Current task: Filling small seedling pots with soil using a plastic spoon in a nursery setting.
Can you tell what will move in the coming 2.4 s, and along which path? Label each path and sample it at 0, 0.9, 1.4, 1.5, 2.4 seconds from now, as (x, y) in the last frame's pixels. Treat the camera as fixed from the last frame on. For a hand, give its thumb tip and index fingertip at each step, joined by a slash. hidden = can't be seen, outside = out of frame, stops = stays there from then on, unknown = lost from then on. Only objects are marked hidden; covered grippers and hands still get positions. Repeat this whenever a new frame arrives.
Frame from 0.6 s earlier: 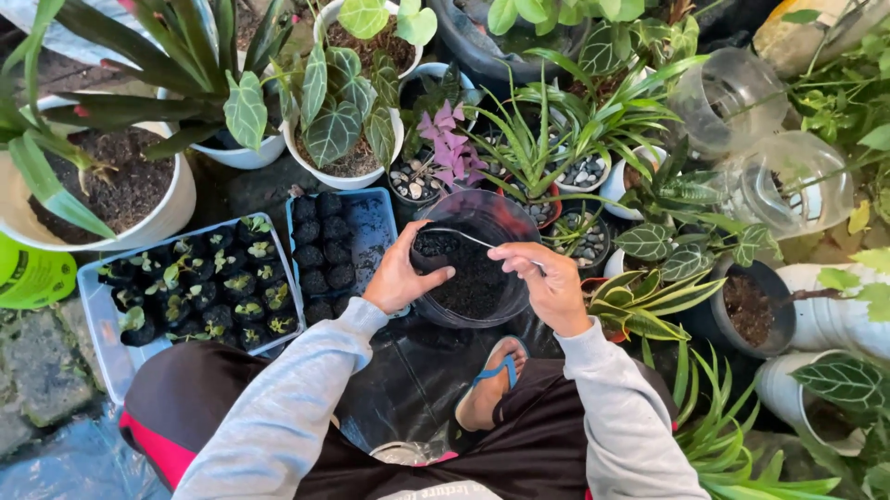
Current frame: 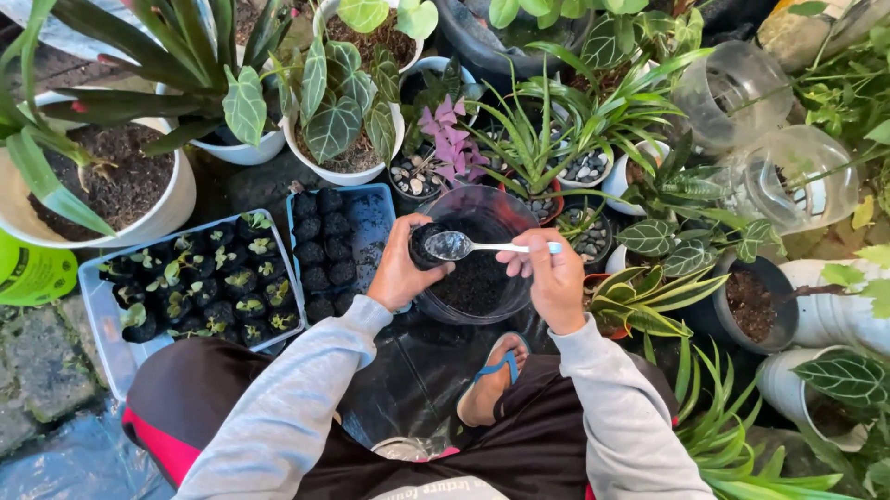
right hand: (537, 234)/(517, 243) (533, 224)/(512, 233) (530, 222)/(509, 233) (520, 224)/(503, 235) (524, 225)/(505, 235)

